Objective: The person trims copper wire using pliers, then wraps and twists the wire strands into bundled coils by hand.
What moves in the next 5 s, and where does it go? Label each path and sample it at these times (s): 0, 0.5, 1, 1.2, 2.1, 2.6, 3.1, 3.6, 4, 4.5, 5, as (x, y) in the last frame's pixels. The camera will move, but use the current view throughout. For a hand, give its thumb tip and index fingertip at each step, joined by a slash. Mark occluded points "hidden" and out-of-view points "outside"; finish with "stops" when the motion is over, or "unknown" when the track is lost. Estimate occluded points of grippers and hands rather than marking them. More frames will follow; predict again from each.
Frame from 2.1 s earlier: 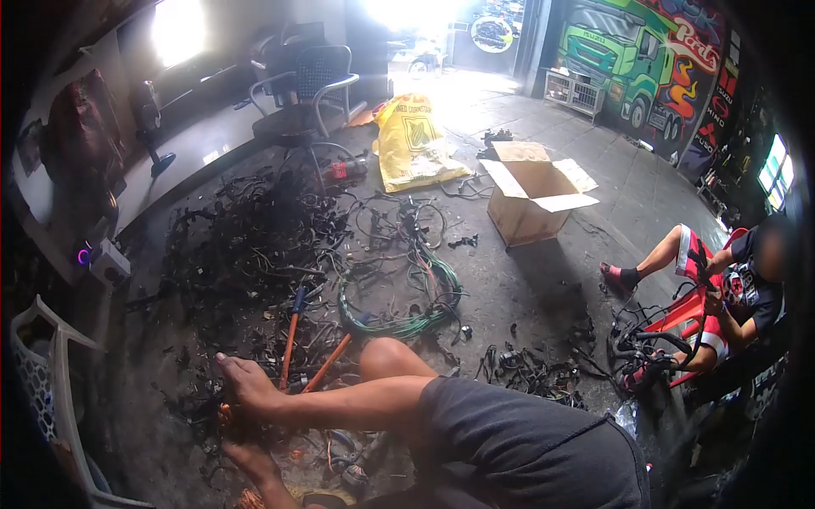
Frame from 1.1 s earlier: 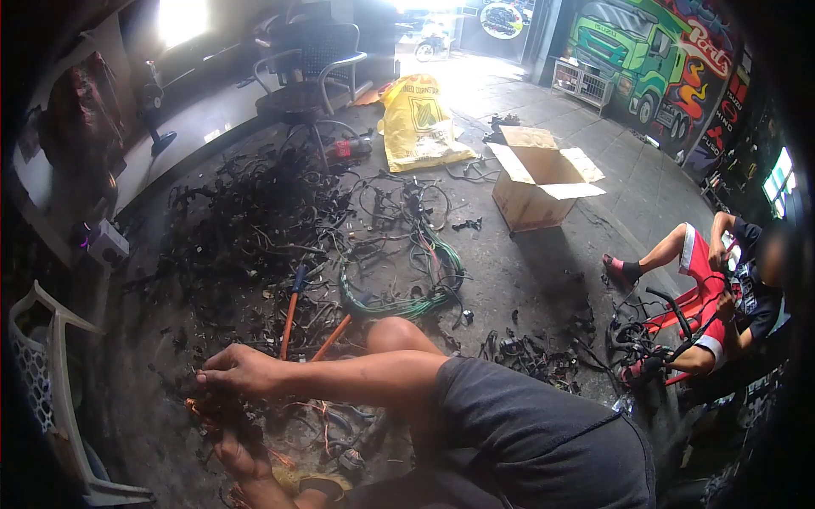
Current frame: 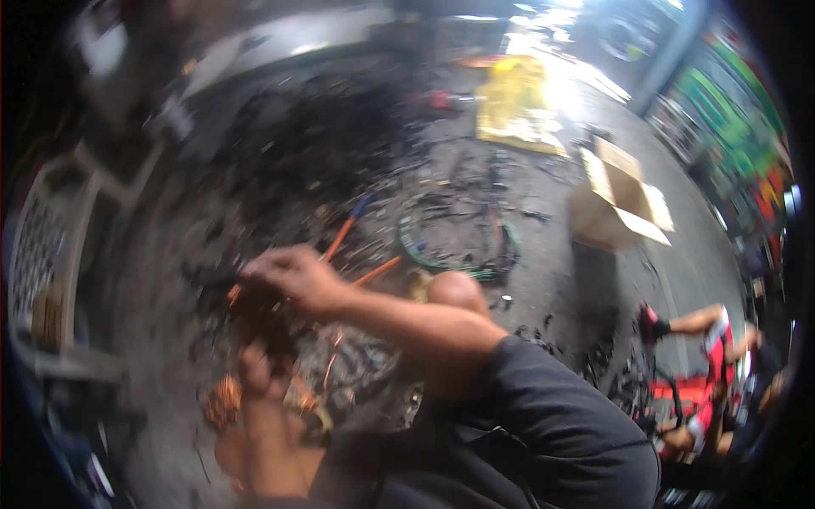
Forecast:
folded copper wire bundle: (239, 300) (238, 316) (252, 343) (238, 341) (198, 313) (252, 307) (262, 303) (267, 345) (269, 363) (283, 379) (281, 352)
left hand: (269, 329)/(260, 300) (260, 326)/(262, 319) (258, 351)/(258, 335) (251, 341)/(248, 333) (224, 305)/(227, 298) (277, 307)/(270, 292) (284, 316)/(280, 297) (298, 392)/(297, 343) (297, 405)/(300, 362) (305, 418)/(314, 394) (266, 368)/(256, 351)
right hand: (251, 266)/(251, 280) (265, 245)/(258, 246) (298, 348)/(289, 327) (283, 338)/(279, 328) (248, 277)/(241, 275) (278, 241)/(281, 266) (260, 265)/(262, 280) (297, 337)/(283, 328) (309, 377)/(288, 353) (319, 389)/(310, 373) (268, 326)/(289, 326)

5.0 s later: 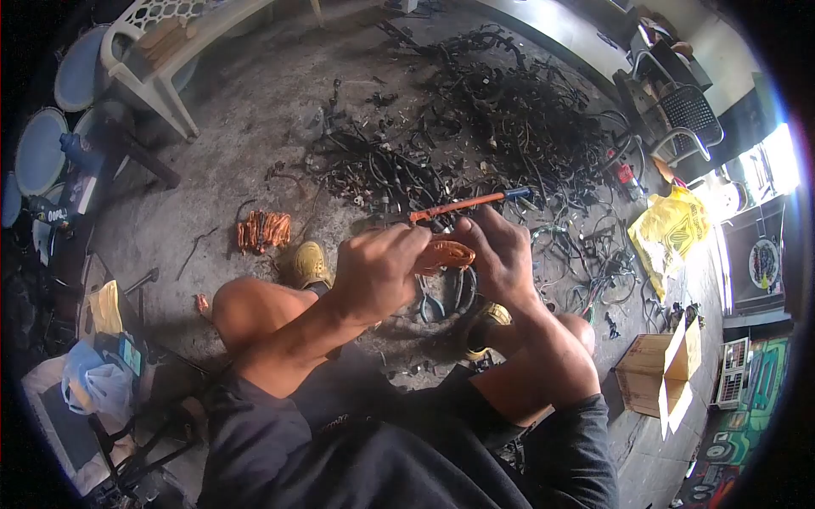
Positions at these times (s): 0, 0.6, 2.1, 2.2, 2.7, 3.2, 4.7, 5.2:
folded copper wire bundle: (444, 255) (420, 267) (382, 199) (372, 195) (375, 186) (410, 211) (209, 349) (259, 391)
left hand: (411, 254)/(424, 234) (413, 317)/(423, 307) (356, 173)/(412, 180) (364, 174)/(408, 182) (402, 199)/(402, 209) (437, 246)/(445, 231) (219, 344)/(207, 338) (266, 384)/(255, 383)
right hand: (458, 225)/(471, 241) (459, 309)/(460, 289) (424, 229)/(415, 203) (414, 235)/(405, 209) (431, 217)/(437, 193) (421, 232)/(426, 206) (450, 249)/(449, 237) (407, 273)/(409, 264)

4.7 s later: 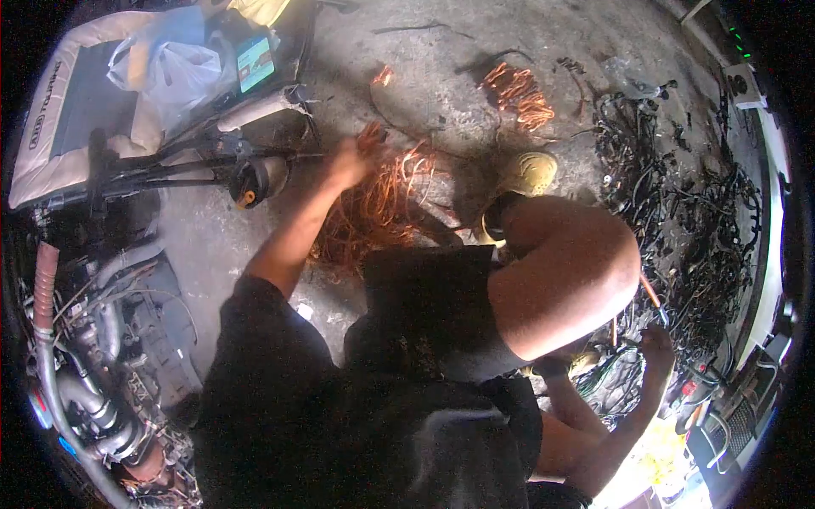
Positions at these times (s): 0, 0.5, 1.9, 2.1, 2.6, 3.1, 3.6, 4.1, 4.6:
folded copper wire bundle: (369, 140) (356, 212) (314, 146) (473, 153) hidden (753, 397) (743, 361) (749, 333) (746, 341)
bunch of copper wire strands: hidden hidden (415, 238) (536, 307) hidden (725, 392) (713, 376) (715, 354) (717, 362)
left hand: (392, 150)/(377, 126) (371, 214)/(359, 199) (354, 201)/(351, 191) (516, 306)/(514, 231) unknown
right hand: (644, 340)/(649, 328) (622, 326)/(626, 317) (465, 376)/(449, 356) (510, 374)/(510, 356) unknown

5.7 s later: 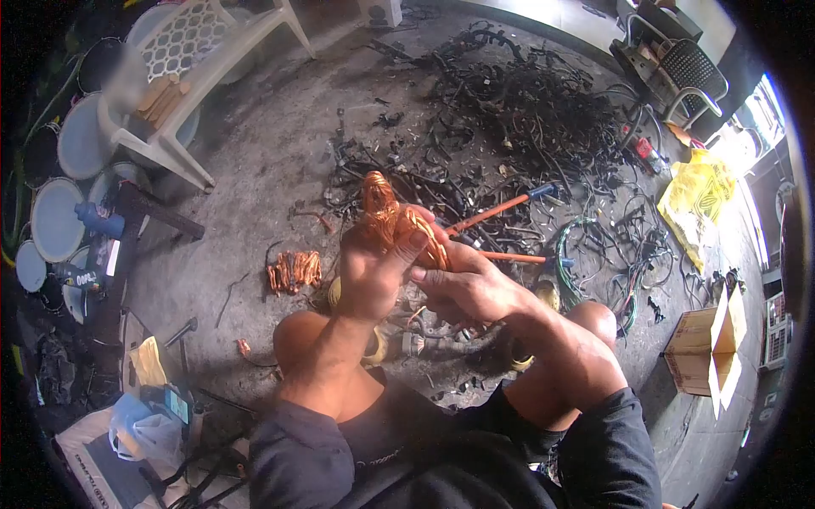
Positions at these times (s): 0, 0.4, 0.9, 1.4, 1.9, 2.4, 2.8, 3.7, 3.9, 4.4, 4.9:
folded copper wire bundle: (379, 207) (386, 205) (369, 206) (363, 212) (388, 227) (384, 219) (355, 217) (396, 211) (419, 230) (445, 264) (310, 215)
bunch of copper wire strands: (425, 242) (420, 229) (422, 258) (423, 254) (446, 196) (414, 241) (405, 247) (402, 248) (412, 256) (437, 283) (382, 214)
left hand: (425, 235)/(426, 215) (432, 235)/(429, 217) (403, 237)/(426, 216) (408, 227)/(417, 226) (359, 198)/(399, 195) (402, 201)/(411, 212) (386, 200)/(384, 215) (432, 230)/(424, 239) (443, 243)/(433, 244) (444, 279)/(444, 255) (327, 195)/(327, 202)
right hand: (415, 267)/(398, 239) (414, 265)/(402, 266) (422, 291)/(393, 278) (414, 284)/(394, 267) (457, 243)/(454, 214) (428, 263)/(431, 237) (428, 285)/(438, 255) (398, 310)/(409, 308) (399, 310)/(400, 302) (412, 311)/(407, 299) (462, 217)/(483, 182)

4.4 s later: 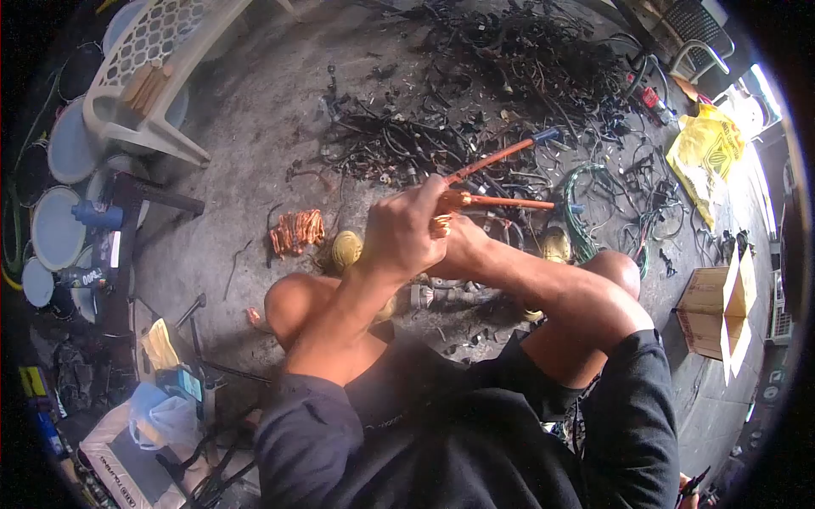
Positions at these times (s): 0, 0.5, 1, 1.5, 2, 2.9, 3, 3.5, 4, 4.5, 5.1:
folded copper wire bundle: (446, 204) (298, 164) (377, 156) (392, 171) (396, 161) (428, 208) (427, 199) (338, 178) (381, 194) (373, 179) (388, 177)
bunch of copper wire strands: (439, 227) (374, 156) (445, 160) (441, 170) (442, 178) (444, 236) (445, 230) (498, 192) (472, 203) (454, 161) (374, 170)
left hand: (445, 221)/(443, 193) (313, 141)/(315, 150) (400, 143)/(410, 148) (414, 136)/(440, 162) (392, 129)/(418, 158) (458, 213)/(434, 196) (427, 209)/(435, 192) (362, 166)/(357, 170) (370, 157)/(397, 168) (395, 164)/(406, 155) (411, 173)/(415, 153)
right hand: (415, 259)/(409, 246) (459, 150)/(480, 112) (448, 138)/(447, 133) (457, 143)/(466, 137) (462, 175)/(454, 118) (419, 270)/(430, 243) (421, 266)/(434, 241) (462, 212)/(465, 201) (451, 220)/(466, 208) (427, 187)/(439, 167) (417, 209)/(415, 172)

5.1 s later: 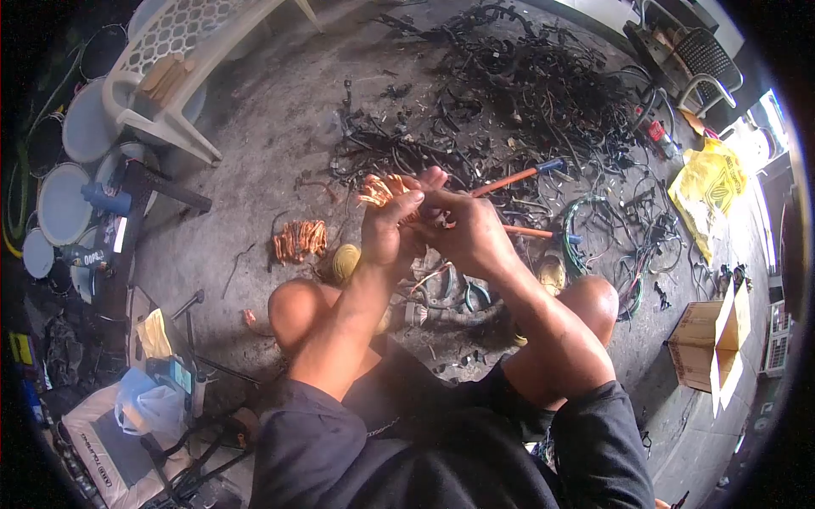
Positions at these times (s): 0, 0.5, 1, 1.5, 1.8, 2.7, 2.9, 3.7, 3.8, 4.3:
folded copper wire bundle: (392, 199) (358, 199) (384, 189) (404, 202) (406, 218) (365, 247) (373, 251) (397, 264) (394, 258) hidden
bunch of copper wire strands: (379, 191) (341, 180) (376, 180) (396, 197) (399, 216) (365, 247) (373, 251) (397, 264) (398, 260) hidden
left hand: (413, 196)/(419, 178) (371, 164)/(367, 178) (427, 188)/(396, 171) (446, 210)/(412, 169) (444, 217)/(433, 200) (340, 204)/(402, 264) (337, 182)/(369, 258) (356, 190)/(358, 245) (350, 197)/(381, 236) (410, 235)/(419, 210)
right hand: (416, 230)/(418, 195) (423, 248)/(427, 210) (406, 254)/(411, 210) (416, 251)/(409, 203) (399, 255)/(396, 219) (388, 277)/(381, 262) (391, 280)/(396, 277) (395, 280)/(399, 272) (403, 273)/(405, 263) (437, 255)/(436, 240)

